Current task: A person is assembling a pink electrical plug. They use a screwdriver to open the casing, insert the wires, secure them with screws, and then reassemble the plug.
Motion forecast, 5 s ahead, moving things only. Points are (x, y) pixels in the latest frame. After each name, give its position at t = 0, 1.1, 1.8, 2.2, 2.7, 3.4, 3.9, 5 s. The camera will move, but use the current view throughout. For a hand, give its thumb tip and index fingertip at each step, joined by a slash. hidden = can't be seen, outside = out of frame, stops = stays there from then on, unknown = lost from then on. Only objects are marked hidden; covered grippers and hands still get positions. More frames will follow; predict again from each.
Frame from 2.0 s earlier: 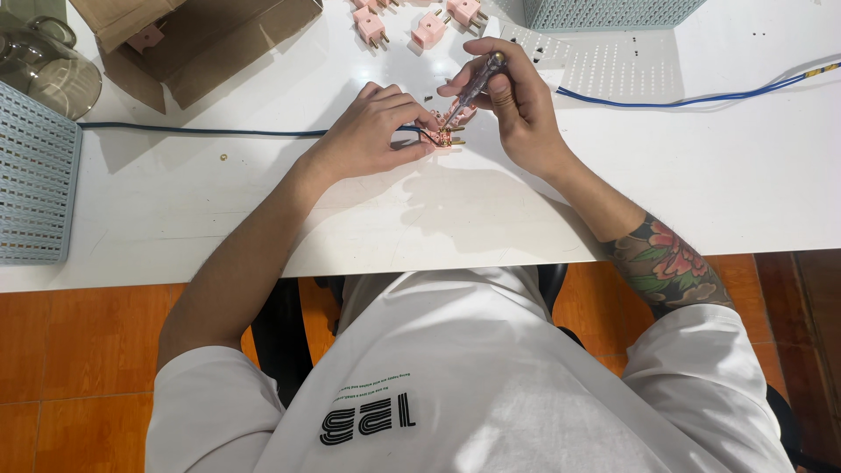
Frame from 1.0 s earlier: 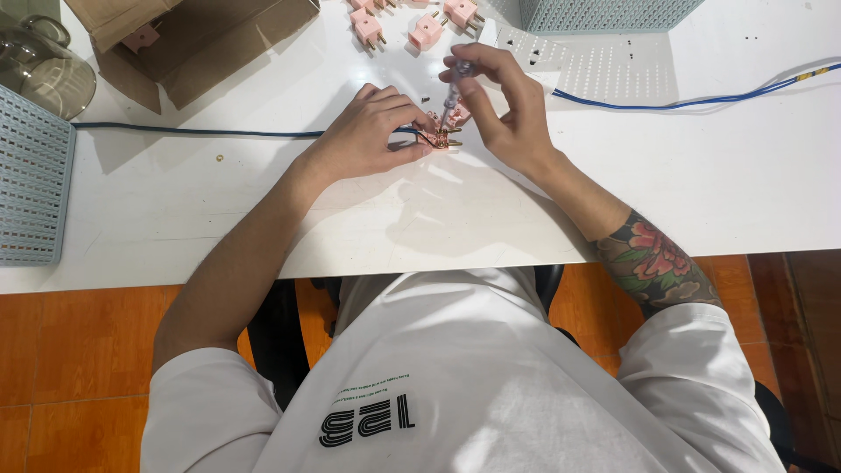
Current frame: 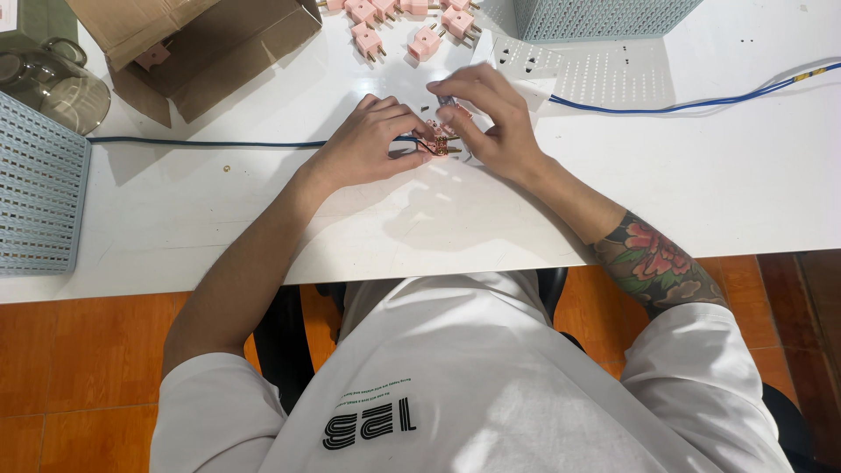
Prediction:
clear-handled screwdriver: (444, 113) (457, 102) (450, 107) (449, 109) (458, 95) (521, 45) (469, 97) (454, 97)
left hand: (429, 156)/(427, 142) (429, 154)/(430, 145) (432, 156)/(428, 144) (431, 157)/(426, 143) (429, 153)/(431, 140) (424, 152)/(432, 138) (421, 149)/(426, 150) (427, 129)/(423, 142)
right hand: (440, 109)/(434, 92) (473, 80)/(463, 59) (436, 105)/(440, 78) (455, 95)/(439, 77) (456, 87)/(464, 47) (513, 46)/(527, 27) (482, 111)/(484, 98) (448, 141)/(451, 133)

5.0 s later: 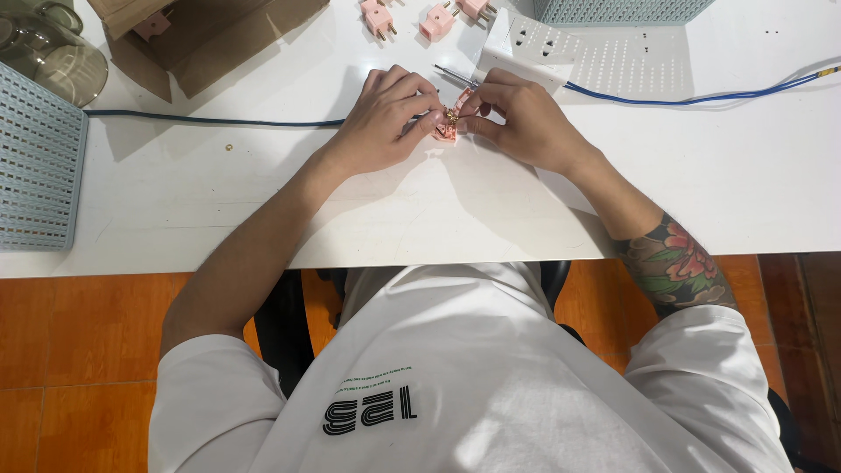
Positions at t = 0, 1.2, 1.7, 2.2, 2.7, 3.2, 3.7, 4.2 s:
left hand: (438, 113)/(432, 127) (439, 123)/(445, 113) (438, 120)/(433, 122) (440, 120)/(434, 121) (440, 119)/(433, 123) (440, 118)/(433, 123) (440, 118)/(435, 120) (436, 128)/(440, 118)

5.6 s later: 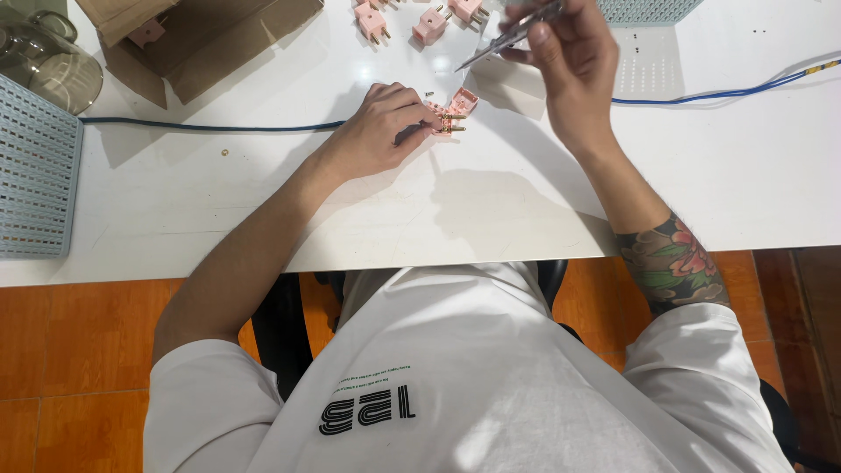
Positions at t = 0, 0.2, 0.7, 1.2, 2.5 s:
clear-handled screwdriver: (507, 38) (482, 75) (469, 92) (459, 90) (460, 91)
right hand: (537, 26)/(536, 19) (506, 65)/(495, 24) (483, 85)/(466, 49) (449, 85)/(453, 63) (448, 91)/(458, 55)

